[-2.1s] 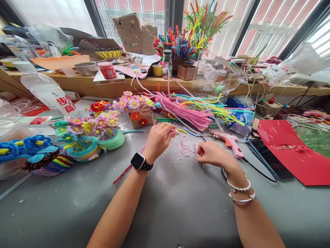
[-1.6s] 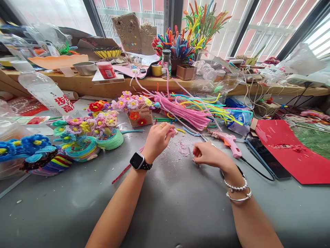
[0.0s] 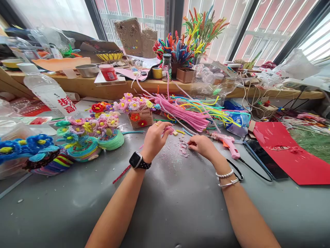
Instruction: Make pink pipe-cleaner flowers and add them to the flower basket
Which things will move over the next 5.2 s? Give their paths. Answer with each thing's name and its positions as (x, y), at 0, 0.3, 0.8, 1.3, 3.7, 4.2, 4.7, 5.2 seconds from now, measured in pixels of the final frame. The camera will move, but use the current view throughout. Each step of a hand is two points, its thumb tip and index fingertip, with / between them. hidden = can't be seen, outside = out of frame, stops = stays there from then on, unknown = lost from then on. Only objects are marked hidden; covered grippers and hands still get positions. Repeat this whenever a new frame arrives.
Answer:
pink pipe-cleaner flower with stem: (169, 130) (160, 123) (160, 125) (161, 125) (163, 126) (163, 126) (173, 134) (180, 139)
small silver scissors: (186, 143) (189, 139) (190, 150) (185, 151) hidden (195, 142) (196, 145) (196, 145)
left hand: (171, 130)/(172, 126) (159, 120)/(155, 115) (160, 121)/(155, 119) (161, 122)/(156, 119) (163, 123)/(158, 121) (162, 123)/(157, 121) (174, 130)/(169, 126) (180, 132)/(179, 133)
right hand: (191, 146)/(188, 147) (194, 144)/(191, 143) (193, 153)/(188, 152) (190, 154)/(186, 154) unknown

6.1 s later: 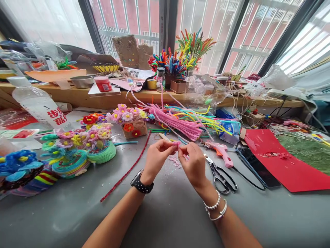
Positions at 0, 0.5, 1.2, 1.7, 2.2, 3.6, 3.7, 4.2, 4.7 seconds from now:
pink pipe-cleaner flower with stem: (177, 144) (179, 145) (184, 142) (177, 143) (177, 146) (177, 143) stops
right hand: (181, 149)/(181, 153) (184, 147)/(180, 145) (190, 145)/(189, 142) (183, 148)/(181, 143) (183, 149)/(181, 151) (181, 146)/(179, 148) (181, 146)/(180, 150) (184, 147)/(181, 147) (182, 148)/(180, 144)

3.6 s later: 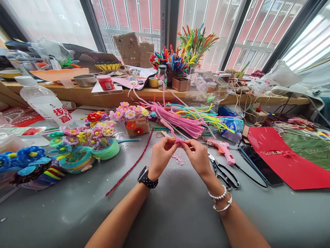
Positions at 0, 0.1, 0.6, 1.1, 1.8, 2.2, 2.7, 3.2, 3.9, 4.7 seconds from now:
pink pipe-cleaner flower with stem: (178, 141) (178, 141) (181, 142) (180, 141) (181, 142) (183, 145) (186, 145) (184, 146) (182, 150) (187, 149)
left hand: (180, 145)/(178, 144) (181, 145)/(178, 145) (182, 146)/(180, 146) (181, 146)/(180, 145) (182, 145)/(180, 144) (184, 149)/(182, 144) (185, 150)/(186, 144) (186, 152)/(185, 145) (184, 154)/(182, 152) (184, 148)/(187, 155)
right hand: (183, 143)/(180, 145) (183, 144)/(182, 147) (185, 144)/(182, 144) (184, 145)/(181, 141) (185, 142)/(183, 143) (184, 143)/(183, 143) (187, 143)/(186, 142) (187, 140)/(186, 144) (185, 143)/(184, 149) (187, 142)/(187, 146)

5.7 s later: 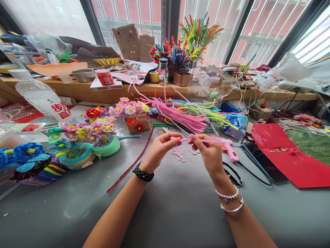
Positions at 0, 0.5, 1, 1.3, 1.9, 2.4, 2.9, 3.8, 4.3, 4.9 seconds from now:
pink pipe-cleaner flower with stem: (183, 140) (186, 142) (186, 155) (187, 157) (187, 158) (181, 164) (178, 146) (186, 135) (182, 142) (181, 142)
left hand: (180, 140)/(181, 136) (183, 146)/(185, 146) (190, 159)/(188, 161) (192, 161)/(189, 167) (192, 153)/(191, 159) (191, 158)/(188, 164) (177, 136)/(176, 139) (181, 139)/(179, 130) (184, 143)/(186, 149) (182, 143)/(184, 148)
right hand: (193, 137)/(190, 140) (196, 135)/(194, 140) (192, 138)/(191, 145) (193, 136)/(193, 147) (191, 138)/(188, 144) (191, 137)/(189, 143) (193, 135)/(188, 137) (192, 136)/(190, 137) (188, 142)/(184, 140) (190, 142)/(185, 141)

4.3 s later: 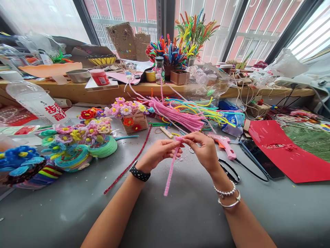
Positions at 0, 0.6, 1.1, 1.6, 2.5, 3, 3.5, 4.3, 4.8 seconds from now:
left hand: (180, 142)/(183, 148) (179, 142)/(181, 147) (180, 143)/(181, 146) (182, 143)/(177, 150) (181, 145)/(177, 152) (182, 142)/(184, 143) (182, 146)/(179, 150) (183, 145)/(182, 148) (183, 143)/(182, 147)

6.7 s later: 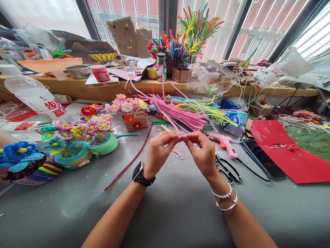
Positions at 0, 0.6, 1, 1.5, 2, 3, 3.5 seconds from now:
pink pipe-cleaner flower with stem: (181, 136) (182, 136) (185, 141) (185, 143) (183, 144) (171, 142) (159, 131)
left hand: (181, 140)/(183, 137) (181, 140)/(183, 136) (185, 144)/(187, 140) (181, 137)/(193, 146) (180, 135)/(193, 147) (170, 133)/(182, 147) (158, 124)/(166, 137)
right hand: (186, 140)/(184, 138) (187, 138)/(187, 137) (186, 138)/(183, 139) (186, 139)/(187, 140) (183, 140)/(183, 142) (196, 131)/(193, 133) (181, 132)/(179, 133)

